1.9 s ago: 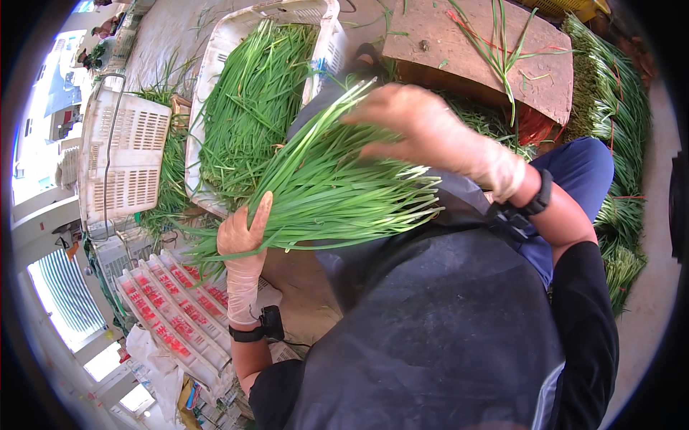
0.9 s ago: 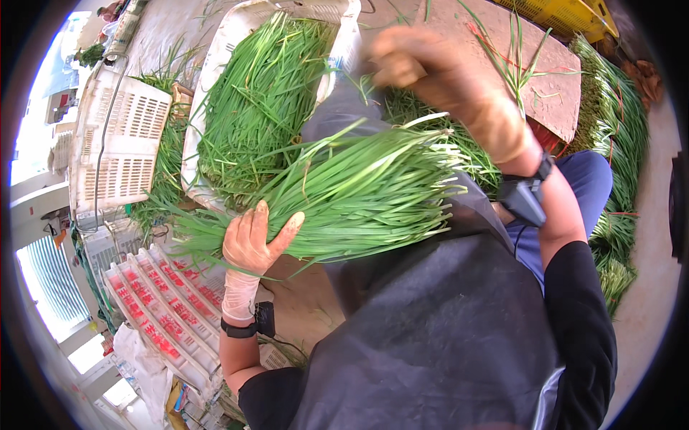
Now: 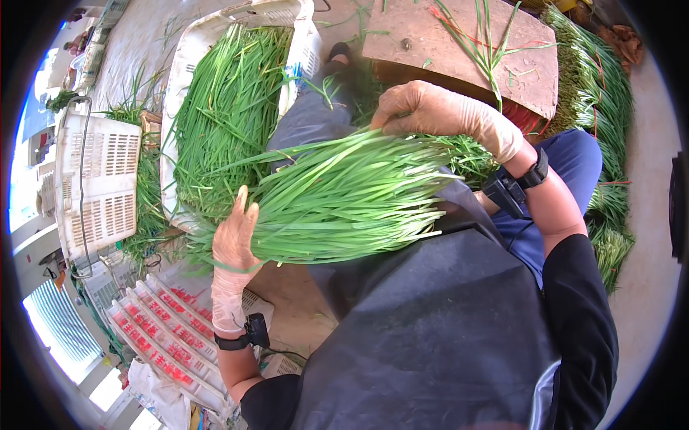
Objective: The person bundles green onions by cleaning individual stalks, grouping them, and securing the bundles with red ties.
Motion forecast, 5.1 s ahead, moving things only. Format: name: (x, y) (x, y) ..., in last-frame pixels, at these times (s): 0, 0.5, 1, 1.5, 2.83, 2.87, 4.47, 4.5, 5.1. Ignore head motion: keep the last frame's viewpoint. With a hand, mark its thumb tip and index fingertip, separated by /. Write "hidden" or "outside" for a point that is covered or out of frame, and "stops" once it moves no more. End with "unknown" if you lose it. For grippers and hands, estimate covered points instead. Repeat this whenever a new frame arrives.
large bunch of green onions: (339, 202) (339, 210) (338, 217) (332, 223) (329, 226) (330, 224) (339, 210) stops
left hand: (278, 236)/(257, 202) (260, 241)/(264, 203) (250, 249)/(253, 231) (252, 247)/(251, 242) (254, 252)/(250, 241) (254, 250)/(250, 239) (261, 242)/(248, 227) stops
right hand: (390, 134)/(382, 130) (355, 144)/(342, 125) (461, 130)/(456, 122) (372, 122)/(363, 136) (372, 153)/(374, 148) (363, 153)/(365, 151) (569, 39)/(553, 37) (564, 37)/(550, 35) (476, 90)/(490, 96)

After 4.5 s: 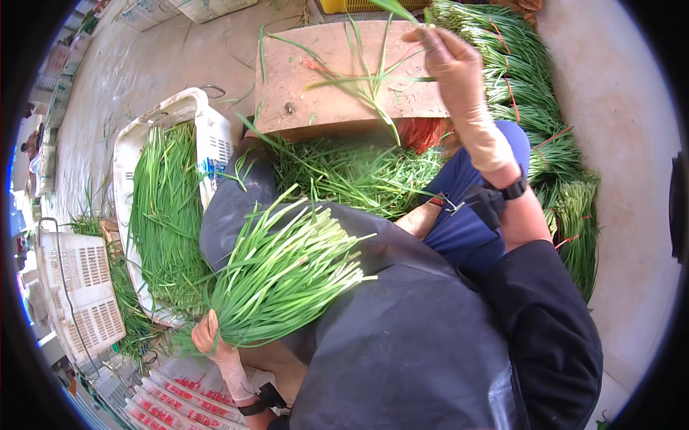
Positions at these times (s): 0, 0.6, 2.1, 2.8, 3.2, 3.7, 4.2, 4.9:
large bunch of green onions: (282, 275) (285, 277) (287, 279) (287, 281) (273, 288) (276, 285) (278, 282) (286, 275)
small bunch of green onion stalks: (371, 86) (371, 86) (380, 60) (382, 47) (362, 78) stops
right hand: (417, 35)/(404, 41) (365, 125)/(385, 123) (385, 75)/(388, 80) (388, 72)/(397, 73) (270, 189)/(270, 168) (322, 154)/(327, 152) (329, 171)/(332, 183) (313, 193)/(297, 176)

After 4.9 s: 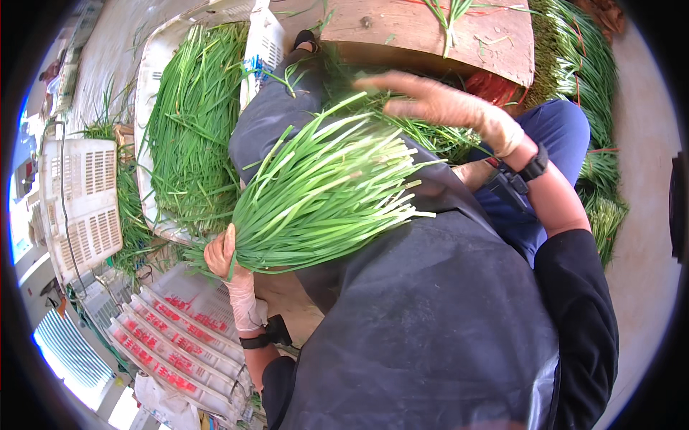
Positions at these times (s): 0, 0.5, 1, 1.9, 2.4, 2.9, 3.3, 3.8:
right hand: (385, 110)/(366, 89) (392, 132)/(397, 120) (335, 154)/(327, 156) (371, 133)/(361, 110) (380, 90)/(383, 86) outside (334, 126)/(314, 111) (424, 97)/(424, 91)

